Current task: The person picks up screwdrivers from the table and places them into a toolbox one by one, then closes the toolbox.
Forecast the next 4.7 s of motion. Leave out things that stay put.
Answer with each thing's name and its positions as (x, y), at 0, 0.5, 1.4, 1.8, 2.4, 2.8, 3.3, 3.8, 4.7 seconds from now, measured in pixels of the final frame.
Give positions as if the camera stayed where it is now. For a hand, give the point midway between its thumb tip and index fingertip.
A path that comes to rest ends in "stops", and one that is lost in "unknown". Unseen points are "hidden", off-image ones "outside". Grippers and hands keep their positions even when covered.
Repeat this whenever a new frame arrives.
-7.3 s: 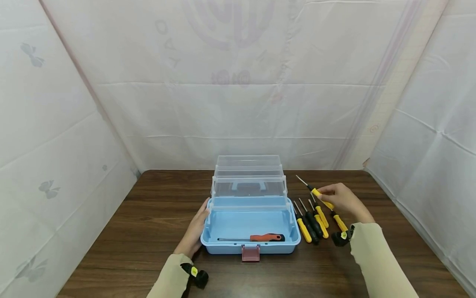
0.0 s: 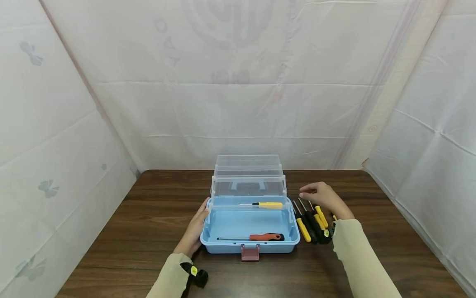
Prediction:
right hand: (296, 194) (307, 198) (321, 206) (325, 209) (330, 216) (330, 220) stops

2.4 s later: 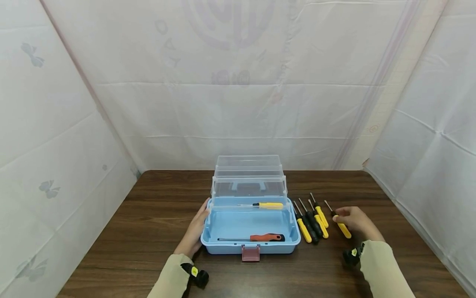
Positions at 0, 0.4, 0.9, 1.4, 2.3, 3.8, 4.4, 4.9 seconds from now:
yellow-handled screwdriver: (338, 219) (336, 219) (334, 220) (334, 220) (334, 219) (329, 210) (324, 205) (319, 200)
right hand: (331, 216) (330, 220) (330, 221) (329, 222) (329, 221) (324, 211) (320, 207) (315, 203)

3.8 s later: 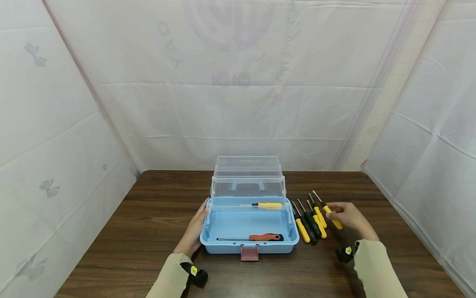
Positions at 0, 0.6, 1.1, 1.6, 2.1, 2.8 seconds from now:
yellow-handled screwdriver: (327, 210) (322, 205) (317, 201) (311, 197) (304, 194) (291, 191)
right hand: (323, 211) (318, 207) (313, 203) (306, 199) (298, 196) (286, 192)

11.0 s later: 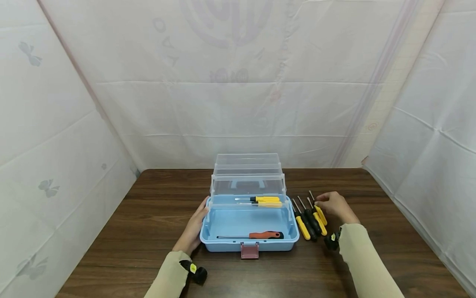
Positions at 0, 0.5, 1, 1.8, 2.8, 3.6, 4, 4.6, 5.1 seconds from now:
yellow-handled screwdriver: (318, 208) (318, 208) (318, 208) (319, 207) (320, 209) (320, 209) (321, 206) (319, 201) (316, 198)
right hand: (312, 204) (314, 207) (315, 209) (317, 212) (318, 213) (318, 213) (318, 210) (317, 206) (314, 203)

